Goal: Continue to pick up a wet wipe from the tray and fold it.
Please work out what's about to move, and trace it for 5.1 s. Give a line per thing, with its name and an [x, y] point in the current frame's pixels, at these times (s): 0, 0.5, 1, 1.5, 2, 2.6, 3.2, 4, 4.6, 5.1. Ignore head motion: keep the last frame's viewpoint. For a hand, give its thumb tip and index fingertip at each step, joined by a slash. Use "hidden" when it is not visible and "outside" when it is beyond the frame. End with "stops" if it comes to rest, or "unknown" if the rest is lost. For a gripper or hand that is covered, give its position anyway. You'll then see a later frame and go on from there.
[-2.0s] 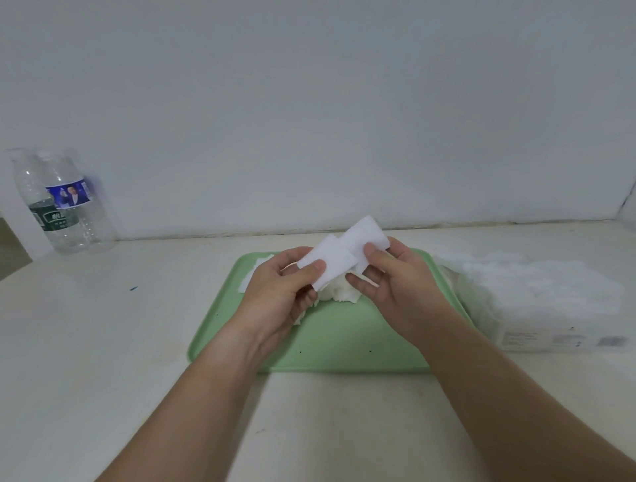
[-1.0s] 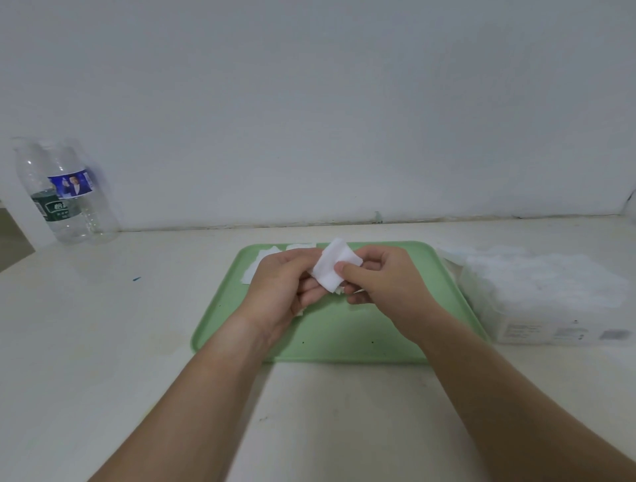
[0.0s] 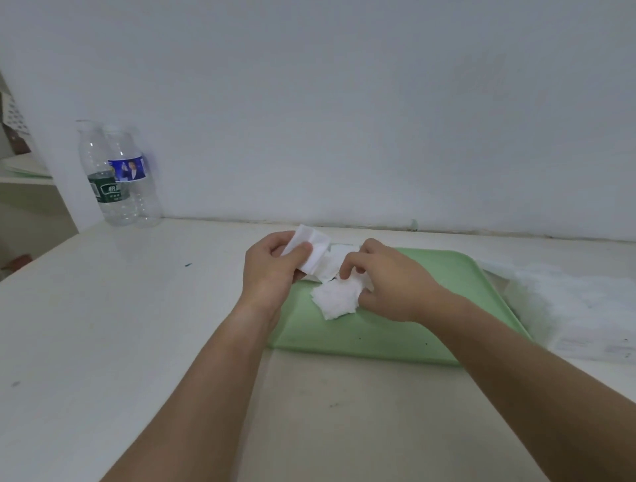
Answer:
stack of white wet wipes: [308, 249] [309, 252] [318, 258] [334, 258] [354, 259] [344, 257] [296, 249] [320, 252] [336, 253] [363, 264]
white wet wipe: [338, 296] [338, 300] [334, 301] [352, 249] [347, 258] [341, 257] [299, 249] hidden hidden hidden
white wet wipe: hidden hidden hidden [342, 307] [342, 307] [342, 307] [335, 301] [372, 254] [383, 252] [374, 267]
left hand: [307, 247]/[306, 239] [309, 251]/[308, 243] [318, 256]/[319, 247] [342, 259]/[337, 250] [349, 263]/[360, 253] [345, 240]/[344, 246] [299, 250]/[290, 242] [321, 252]/[320, 239] [337, 256]/[335, 242] [358, 260]/[365, 251]
right hand: [363, 291]/[342, 276] [357, 284]/[347, 284] [350, 283]/[343, 281] [367, 246]/[362, 239] [365, 249]/[368, 248] [353, 244]/[361, 246] [346, 309]/[330, 291] [392, 256]/[383, 257] [389, 252]/[378, 251] [380, 265]/[380, 263]

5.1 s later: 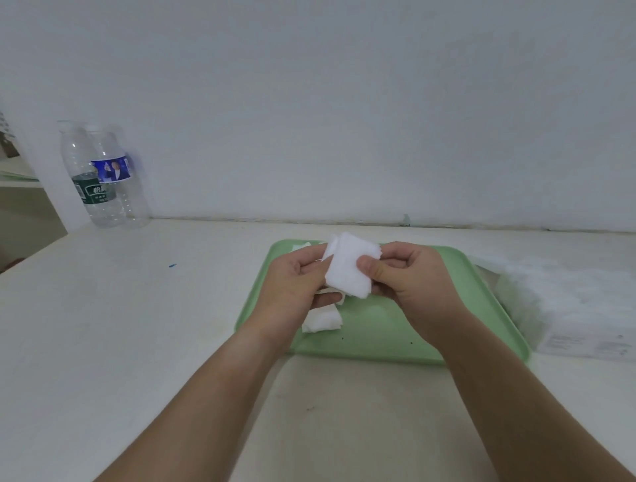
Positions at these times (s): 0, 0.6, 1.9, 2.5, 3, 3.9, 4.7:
stack of white wet wipes: [343, 261] [335, 267] [319, 269] [343, 283] [295, 255] [320, 270] [389, 285]
white wet wipe: [353, 264] [335, 267] hidden hidden hidden hidden hidden
white wet wipe: [323, 318] [323, 318] [358, 269] [343, 283] [294, 255] hidden hidden
white wet wipe: hidden hidden [322, 325] [322, 325] [322, 325] [373, 273] [391, 284]
left hand: [337, 257]/[345, 248] [340, 263]/[334, 251] [324, 261]/[319, 254] [331, 262]/[348, 267] [294, 251]/[296, 246] [317, 263]/[321, 259] [377, 274]/[393, 271]
right hand: [359, 262]/[362, 260] [347, 252]/[362, 272] [368, 262]/[363, 248] [351, 278]/[362, 262] [334, 290]/[334, 292] [378, 272]/[366, 272] [393, 288]/[404, 269]

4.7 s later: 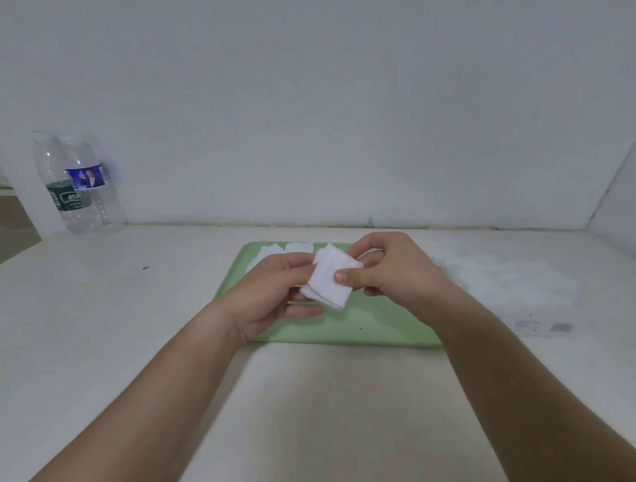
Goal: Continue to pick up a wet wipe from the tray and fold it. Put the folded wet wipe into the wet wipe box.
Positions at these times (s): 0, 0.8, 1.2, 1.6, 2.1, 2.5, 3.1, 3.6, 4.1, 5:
stack of white wet wipes: [333, 276] [505, 294] [609, 247] [594, 257] [569, 288] [565, 294] [591, 257] [565, 294] [556, 295] [554, 291]
left hand: [324, 268]/[339, 264] [506, 310]/[493, 281] [554, 269]/[532, 244] [552, 286]/[536, 269] [540, 284]/[528, 260] [536, 282]/[526, 262] [540, 282]/[527, 262] [532, 279]/[528, 261] [536, 280]/[525, 259] [544, 281]/[528, 259]
right hand: [334, 278]/[346, 262] [516, 290]/[500, 270] [626, 246]/[612, 233] [612, 268]/[611, 255] [602, 284]/[561, 287] [585, 290]/[550, 293] [580, 257]/[591, 257] [582, 294]/[565, 292] [578, 296]/[549, 300] [561, 298]/[552, 285]

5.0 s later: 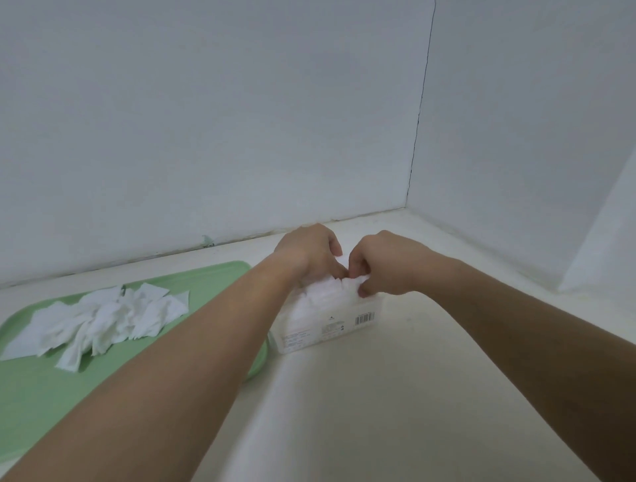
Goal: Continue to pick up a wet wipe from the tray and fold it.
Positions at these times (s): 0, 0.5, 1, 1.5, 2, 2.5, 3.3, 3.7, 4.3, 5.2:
stack of white wet wipes: hidden hidden hidden [149, 316] [151, 311] [124, 294] [69, 302] [79, 309] [77, 320] [102, 322]
white wet wipe: hidden hidden hidden hidden hidden hidden [129, 312] [96, 333] [94, 341] [104, 329]
left hand: [349, 274]/[338, 254] [261, 259]/[261, 234] [45, 329]/[75, 301] [42, 312]/[59, 289] [5, 326]/[20, 311] [69, 322]/[64, 303] [63, 315]/[67, 306] [63, 327]/[87, 316] [66, 312]/[88, 314] [87, 323]/[88, 318]
right hand: [359, 289]/[352, 278] [320, 257]/[312, 263] [152, 309]/[145, 320] [151, 315]/[175, 311] [154, 306]/[166, 291] [140, 302]/[144, 282] [141, 318]/[117, 313] [100, 335]/[79, 324] [104, 339]/[78, 345] [103, 317]/[118, 306]

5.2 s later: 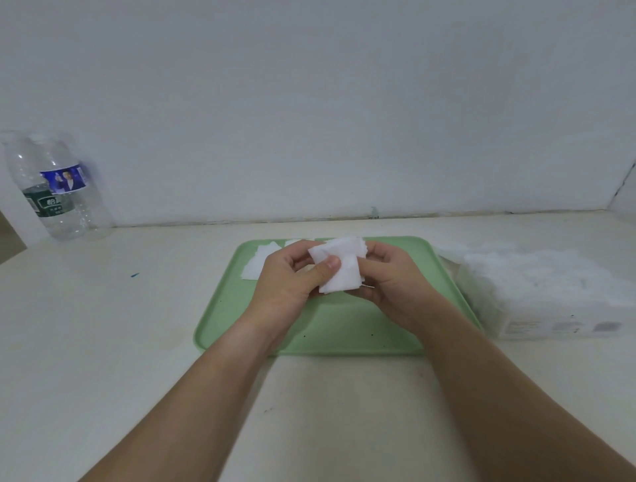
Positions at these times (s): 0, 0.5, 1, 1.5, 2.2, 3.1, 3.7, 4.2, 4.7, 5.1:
stack of white wet wipes: [339, 264] [329, 264] [328, 265] [329, 269] [320, 264] [340, 283] [301, 253] [309, 259] [325, 270] [324, 265]
white wet wipe: [341, 270] [329, 264] [328, 265] hidden hidden hidden hidden hidden hidden hidden
white wet wipe: hidden hidden hidden hidden hidden hidden [356, 271] [367, 269] [372, 273] [364, 269]
left hand: [335, 262]/[336, 258] [335, 257]/[323, 252] [328, 262]/[314, 241] [333, 267]/[324, 254] [320, 257]/[312, 249] [342, 263]/[347, 278] [301, 253]/[302, 248] [309, 258]/[309, 251] [325, 268]/[321, 254] [326, 262]/[317, 248]
right hand: [342, 260]/[340, 254] [344, 255]/[336, 260] [344, 264]/[340, 259] [341, 267]/[340, 257] [362, 244]/[352, 238] [336, 271]/[356, 263] [355, 277]/[378, 269] [376, 274]/[368, 271] [360, 281]/[369, 280] [364, 287]/[354, 270]

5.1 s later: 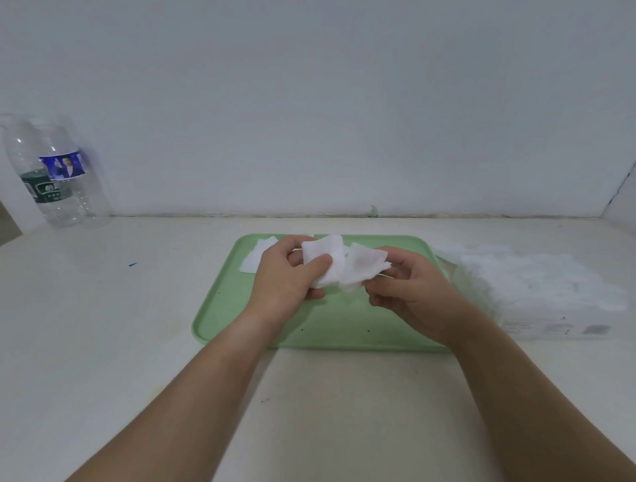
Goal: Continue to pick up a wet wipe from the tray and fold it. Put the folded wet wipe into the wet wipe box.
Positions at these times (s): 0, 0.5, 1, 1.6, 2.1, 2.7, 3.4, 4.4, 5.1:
stack of white wet wipes: [324, 260] [342, 272] [347, 272] [346, 271] [327, 260] [358, 274] [394, 265] outside [606, 298]
white wet wipe: [364, 265] [354, 276] [355, 273] [355, 274] [383, 254] [360, 274] hidden hidden hidden
left hand: [326, 258]/[318, 243] [341, 270]/[350, 269] [337, 270]/[352, 270] [344, 266]/[351, 266] [324, 253]/[321, 269] [343, 267]/[359, 263] [394, 273]/[397, 250] [603, 305]/[572, 273] [567, 280]/[558, 254]
right hand: [363, 284]/[353, 266] [363, 290]/[351, 274] [363, 284]/[353, 273] [362, 281]/[350, 271] [388, 255]/[383, 252] [357, 273]/[369, 265] [396, 266]/[392, 244] outside outside/[581, 293]

